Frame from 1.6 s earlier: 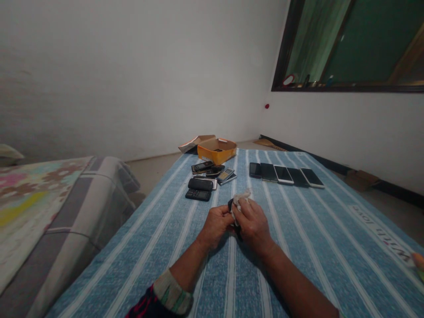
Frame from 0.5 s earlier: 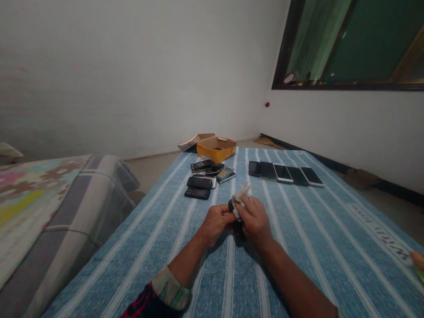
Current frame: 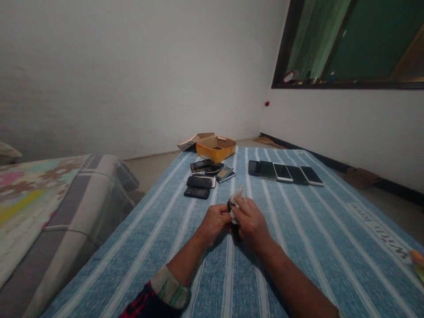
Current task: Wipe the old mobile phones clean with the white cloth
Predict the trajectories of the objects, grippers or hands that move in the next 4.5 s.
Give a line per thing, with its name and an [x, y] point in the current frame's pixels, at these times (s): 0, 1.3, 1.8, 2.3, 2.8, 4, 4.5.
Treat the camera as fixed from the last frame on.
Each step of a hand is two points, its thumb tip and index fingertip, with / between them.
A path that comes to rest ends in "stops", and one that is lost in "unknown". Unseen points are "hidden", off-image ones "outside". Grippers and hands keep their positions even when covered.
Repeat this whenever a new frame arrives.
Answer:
white cloth: [235, 201] [238, 207] [240, 207] [232, 208] [242, 203] [244, 201] [248, 204]
right hand: [237, 214]/[227, 205] [243, 209]/[235, 212] [243, 208]/[236, 209] [238, 210]/[232, 214] [246, 207]/[236, 207] [246, 205]/[237, 204] [252, 205]/[241, 202]

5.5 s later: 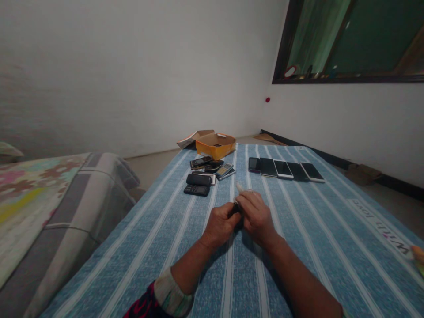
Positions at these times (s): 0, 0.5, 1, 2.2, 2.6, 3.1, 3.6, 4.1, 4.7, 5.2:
white cloth: [238, 192] [234, 193] [236, 192] [244, 203] stops
left hand: [240, 215]/[239, 220] [240, 216]/[241, 219] [240, 216]/[241, 220] [240, 217]/[238, 220] [241, 212]/[243, 208] [239, 203]/[245, 199] [238, 203]/[243, 200] [236, 202]/[242, 200] stops
right hand: [244, 205]/[233, 202] [241, 209]/[228, 206] [240, 211]/[228, 208] [249, 203]/[240, 197] [250, 201]/[242, 194] stops

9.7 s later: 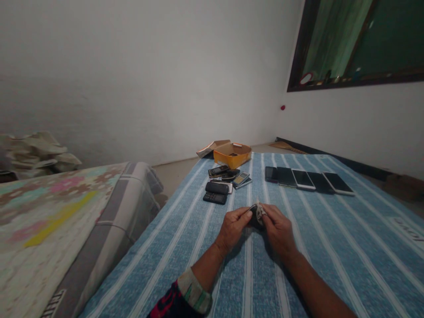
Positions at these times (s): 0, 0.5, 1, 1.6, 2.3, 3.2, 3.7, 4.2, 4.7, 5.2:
white cloth: [260, 213] [260, 214] [260, 214] [254, 215] [251, 216] [257, 214] [256, 214] [259, 214] [252, 217] [261, 218]
left hand: [254, 212]/[260, 210] [251, 211]/[256, 210] [251, 215]/[256, 210] [249, 216]/[255, 216] stops
right hand: [262, 213]/[255, 205] [263, 214]/[255, 207] [266, 215]/[256, 210] [258, 218]/[251, 216] [258, 219]/[250, 215] [266, 219]/[255, 217] [264, 219]/[255, 217] [264, 216]/[256, 215] [256, 218]/[249, 215] [267, 218]/[257, 214]

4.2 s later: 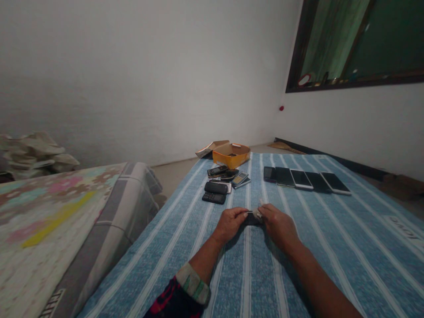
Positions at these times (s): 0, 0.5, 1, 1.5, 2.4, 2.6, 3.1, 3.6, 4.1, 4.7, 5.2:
white cloth: [258, 214] [251, 216] [260, 218] [259, 218] [256, 219] [253, 219] [246, 217] [260, 222] [255, 224] stops
right hand: [263, 216]/[255, 215] [255, 217]/[247, 214] [266, 217]/[256, 214] [263, 217]/[255, 214] [263, 218]/[252, 213] [260, 220]/[250, 214] [251, 222]/[242, 218] [264, 219]/[254, 217] [259, 222]/[247, 217] stops

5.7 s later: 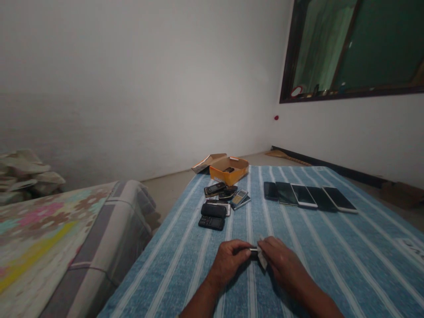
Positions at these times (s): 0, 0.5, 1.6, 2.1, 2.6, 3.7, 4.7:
black smartphone: [254, 254] [275, 254] [278, 250] [278, 249] [279, 249] [278, 249] [253, 249]
white cloth: [262, 258] [249, 264] [250, 259] [251, 260] [251, 261] [250, 257] [256, 255]
left hand: [253, 253]/[254, 250] [254, 252]/[252, 238] [252, 250]/[247, 243] [251, 248]/[254, 250] [253, 250]/[254, 248] [250, 247]/[244, 245] [253, 248]/[251, 248]
right hand: [267, 254]/[254, 251] [256, 263]/[237, 240] [253, 256]/[239, 242] [256, 253]/[241, 241] [257, 256]/[240, 241] [256, 255]/[240, 243] [263, 253]/[250, 246]

